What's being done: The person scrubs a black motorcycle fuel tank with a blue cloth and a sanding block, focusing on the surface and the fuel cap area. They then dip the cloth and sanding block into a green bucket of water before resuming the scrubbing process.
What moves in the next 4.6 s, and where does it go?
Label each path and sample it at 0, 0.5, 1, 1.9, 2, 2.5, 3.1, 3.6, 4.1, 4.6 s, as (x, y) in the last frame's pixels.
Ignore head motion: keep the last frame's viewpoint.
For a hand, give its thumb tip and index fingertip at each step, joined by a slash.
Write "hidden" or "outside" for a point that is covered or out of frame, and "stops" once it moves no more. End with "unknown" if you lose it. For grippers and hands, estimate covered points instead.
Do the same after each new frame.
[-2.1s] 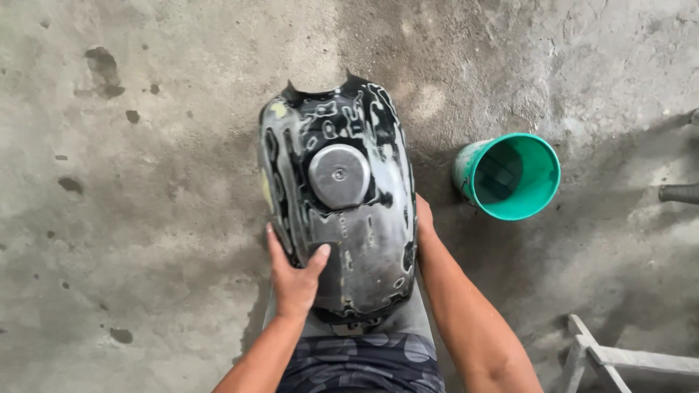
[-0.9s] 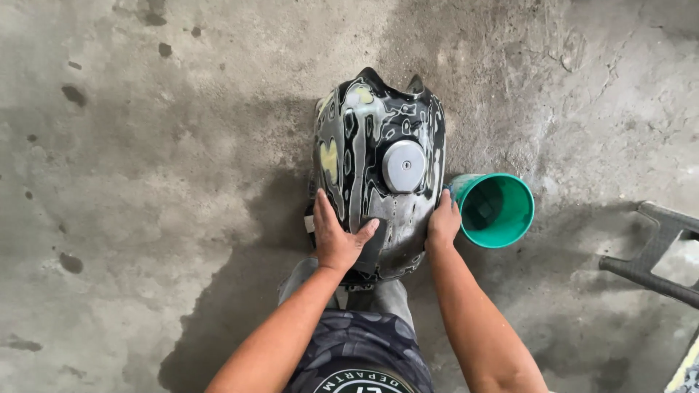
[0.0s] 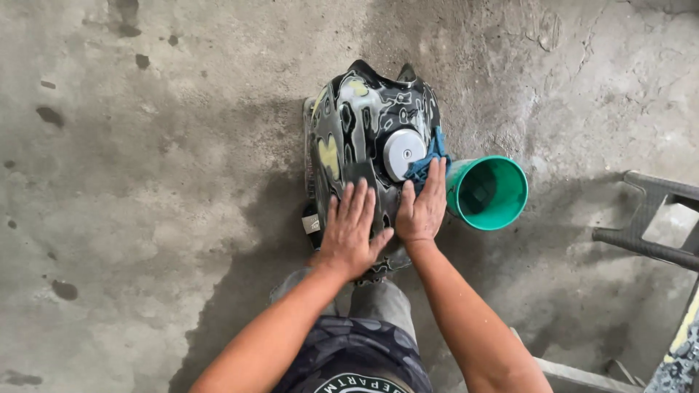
black motorcycle fuel tank: (375, 169) (370, 177) (369, 184) (370, 175) stops
blue cloth: (427, 164) (423, 169) (343, 121) (428, 190) (416, 209) (367, 245) (320, 212) (348, 162) stops
dark sanding block: (358, 181) (330, 166) (329, 171) (350, 182) (363, 202) (362, 207) (378, 198) (396, 211) (407, 208) (403, 207)
left hand: (393, 234)/(372, 190) (367, 211)/(342, 173) (372, 208)/(339, 179) (378, 229)/(363, 191) (378, 251)/(372, 210) (368, 253)/(361, 217) (306, 215)/(306, 205) (343, 147)/(344, 134) (375, 140)/(353, 106) (384, 152)/(377, 112)
right hand: (407, 182)/(438, 159) (398, 196)/(422, 172) (357, 151)/(353, 121) (410, 219)/(415, 202) (401, 246)/(400, 228) (372, 260)/(365, 233) (353, 235)/(360, 199) (375, 227)/(389, 203) (386, 220)/(397, 200) (377, 218)/(396, 198)

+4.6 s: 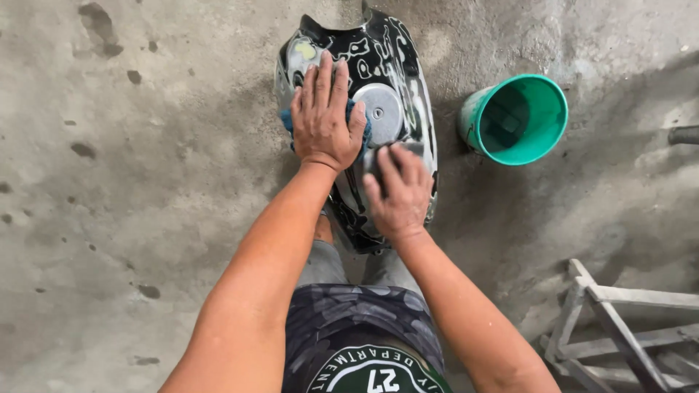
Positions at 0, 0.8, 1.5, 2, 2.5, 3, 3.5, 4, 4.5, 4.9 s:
dark sanding block: (392, 159) (394, 172) (391, 172) (391, 164) (376, 171) (384, 194) (397, 194) (398, 192) (384, 171) (399, 160)
right hand: (369, 177)/(384, 151) (413, 163)/(414, 158) (371, 188)/(379, 162) (368, 183)/(374, 158) (380, 180)/(377, 157) (394, 188)/(392, 182) (390, 213)/(393, 200) (398, 205)/(392, 196) (383, 175)/(389, 159) (372, 175)/(388, 149)

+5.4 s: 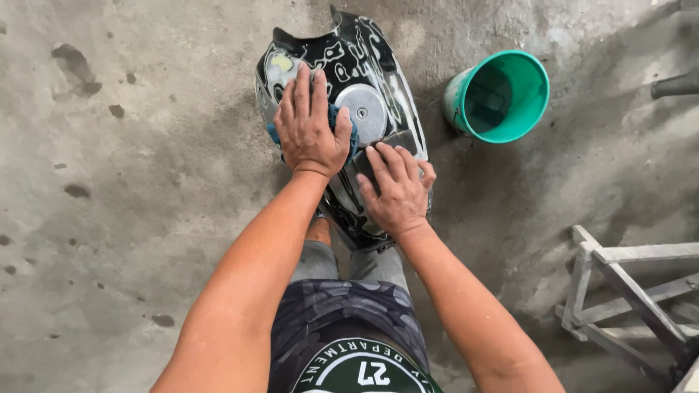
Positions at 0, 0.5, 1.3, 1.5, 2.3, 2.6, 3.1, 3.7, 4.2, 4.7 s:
dark sanding block: (386, 155) (381, 158) (382, 155) (385, 154) (383, 157) (383, 157) (387, 156) (389, 152) (399, 145) (392, 152)
right hand: (361, 177)/(370, 149) (351, 191)/(360, 160) (347, 193)/(361, 159) (347, 186)/(369, 151) (346, 192)/(367, 156) (347, 195)/(367, 159) (351, 185)/(374, 150) (362, 184)/(369, 159) (386, 166)/(382, 147) (372, 186)/(372, 160)

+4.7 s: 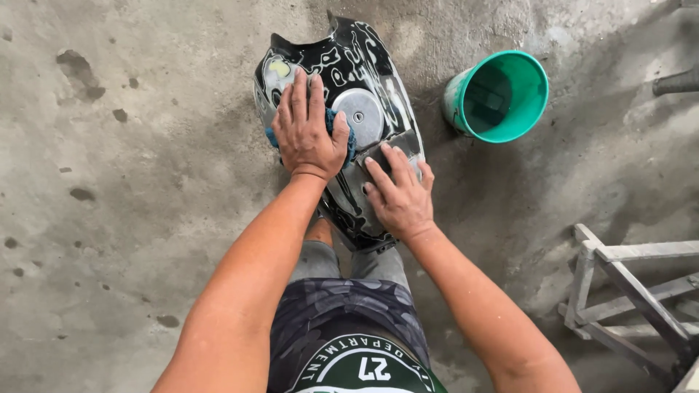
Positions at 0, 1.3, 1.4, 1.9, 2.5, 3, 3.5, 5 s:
dark sanding block: (389, 153) (412, 142) (410, 126) (408, 109) (405, 91) (404, 92) (402, 85) (402, 74)
left hand: (341, 113)/(315, 76) (336, 99)/(299, 76) (335, 100)/(297, 76) (338, 103)/(301, 79) stops
right hand: (369, 187)/(369, 160) (384, 185)/(399, 143) (378, 161)/(394, 119) (375, 143)/(393, 102) (372, 126)/(389, 84) (374, 125)/(390, 85) (375, 112)/(389, 74) (378, 109)/(389, 68)

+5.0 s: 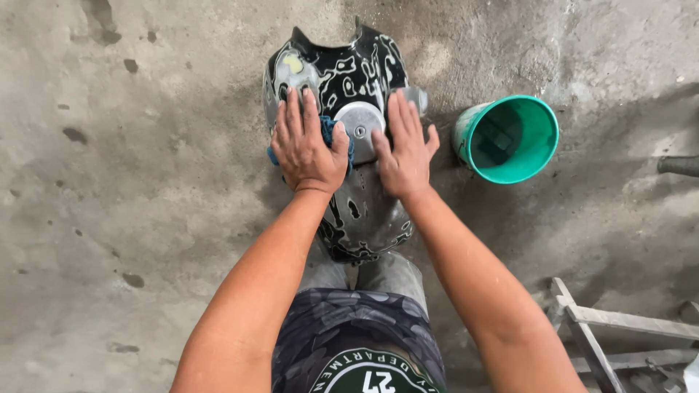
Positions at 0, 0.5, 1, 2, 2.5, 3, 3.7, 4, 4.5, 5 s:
dark sanding block: (406, 105) (405, 96) (407, 96) (408, 128) (412, 161) (411, 180) (415, 127) (414, 175) (412, 159) (411, 134)
right hand: (375, 134)/(395, 96) (376, 124)/(394, 89) (377, 122)/(396, 86) (384, 163)/(397, 126) (392, 200)/(405, 164) (389, 216)/(403, 180) (389, 154)/(407, 122) (390, 208)/(406, 172) (385, 200)/(400, 163) (384, 173)/(396, 136)

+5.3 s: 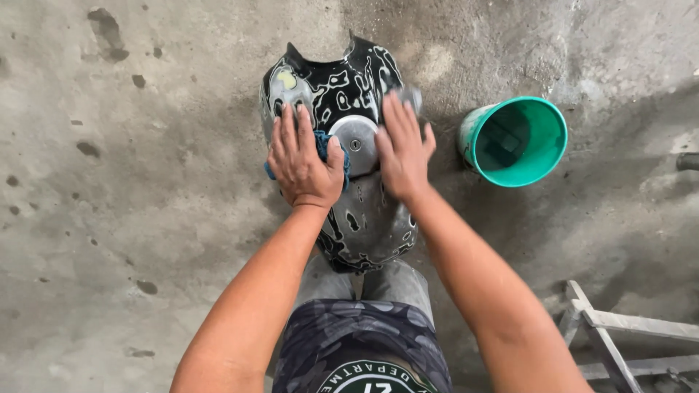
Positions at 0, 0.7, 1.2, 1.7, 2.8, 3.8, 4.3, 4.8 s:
blue cloth: (317, 156) (317, 153) (314, 153) (315, 152) (318, 151) (318, 155) (316, 154) (335, 147)
dark sanding block: (403, 105) (397, 70) (400, 89) (410, 111) (400, 84) (409, 167) (410, 147) (419, 186)
left hand: (335, 138)/(300, 105) (336, 136)/(299, 102) (334, 136)/(298, 103) (334, 136)/(297, 102) (337, 134)/(300, 102) (337, 137)/(302, 104) (335, 131)/(293, 102) (334, 150)/(332, 140)
right hand: (378, 132)/(388, 98) (374, 94)/(383, 62) (381, 109)/(391, 76) (388, 123)/(402, 92) (382, 117)/(388, 82) (386, 208)/(397, 170) (381, 189)/(396, 154) (380, 217)/(405, 188)

